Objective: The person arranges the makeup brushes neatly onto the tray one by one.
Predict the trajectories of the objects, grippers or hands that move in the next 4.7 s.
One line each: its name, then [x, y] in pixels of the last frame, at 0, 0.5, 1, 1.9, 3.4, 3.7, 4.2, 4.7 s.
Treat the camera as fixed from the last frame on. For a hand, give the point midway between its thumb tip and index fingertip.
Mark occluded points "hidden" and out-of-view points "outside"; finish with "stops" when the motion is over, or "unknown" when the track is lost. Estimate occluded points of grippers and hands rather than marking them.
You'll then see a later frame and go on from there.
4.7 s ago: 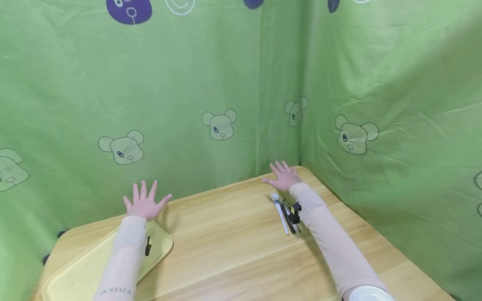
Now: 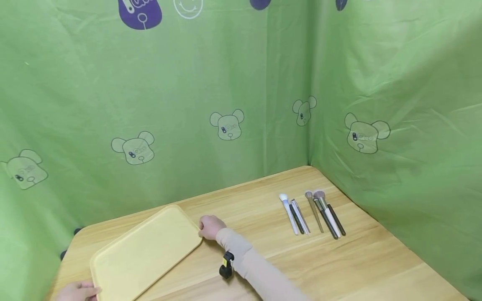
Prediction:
yellow tray: [147, 253] [164, 249] [187, 242] [220, 236] [235, 234] stops
left hand: [117, 289] [133, 274] [154, 262] [186, 250] [202, 246] stops
right hand: [214, 231] [231, 229] [250, 227] [282, 231] [300, 205] [300, 209] stops

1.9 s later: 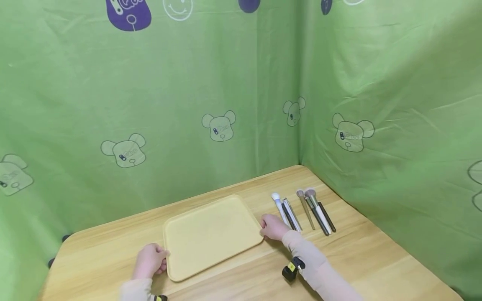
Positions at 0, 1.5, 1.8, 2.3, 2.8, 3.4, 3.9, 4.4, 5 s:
yellow tray: [213, 237] [228, 234] stops
pale blue makeup brush with white bristles: [282, 212] [282, 212] [282, 212] [283, 214] [282, 213] [282, 214] [280, 208] [272, 202] [262, 210]
left hand: [180, 252] [196, 247] stops
right hand: [275, 230] [291, 204] [292, 208] [293, 210] [293, 211] [290, 212] [289, 207] [282, 203] [274, 211]

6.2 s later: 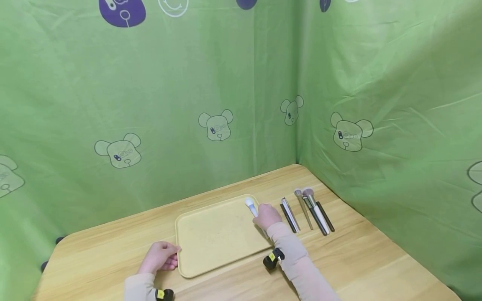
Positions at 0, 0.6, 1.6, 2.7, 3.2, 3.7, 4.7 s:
slim black makeup brush: [288, 218] [288, 218] [288, 218] [288, 218] [287, 218] [286, 217] [278, 207]
right hand: [269, 218] [268, 219] [270, 215] [296, 208] [298, 211] [296, 212] [288, 205]

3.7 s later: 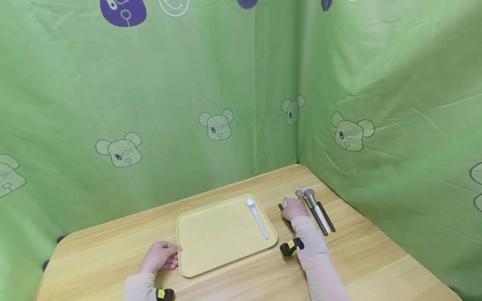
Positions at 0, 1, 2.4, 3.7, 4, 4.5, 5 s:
slim black makeup brush: [286, 217] [279, 207] [251, 220] [251, 224] stops
right hand: [297, 212] [289, 205] [261, 217] stops

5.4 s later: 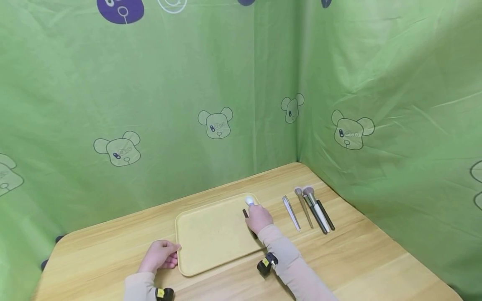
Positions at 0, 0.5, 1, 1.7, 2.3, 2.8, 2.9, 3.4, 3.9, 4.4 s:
right hand: [260, 216] [262, 216] [262, 216] [261, 216] [262, 214] [275, 206] [279, 204] [295, 201] [299, 204] [300, 209]

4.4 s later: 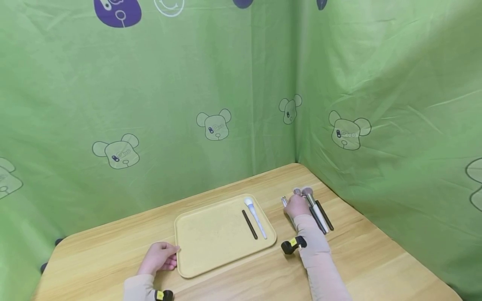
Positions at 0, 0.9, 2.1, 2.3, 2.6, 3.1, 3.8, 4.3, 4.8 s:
slim pale lavender makeup brush: [289, 214] [286, 214] [279, 206] [275, 205] [268, 205] [251, 212] [242, 221] [242, 224] [243, 225]
right hand: [298, 209] [298, 209] [288, 205] [285, 204] [278, 205] [261, 211] [253, 220] stops

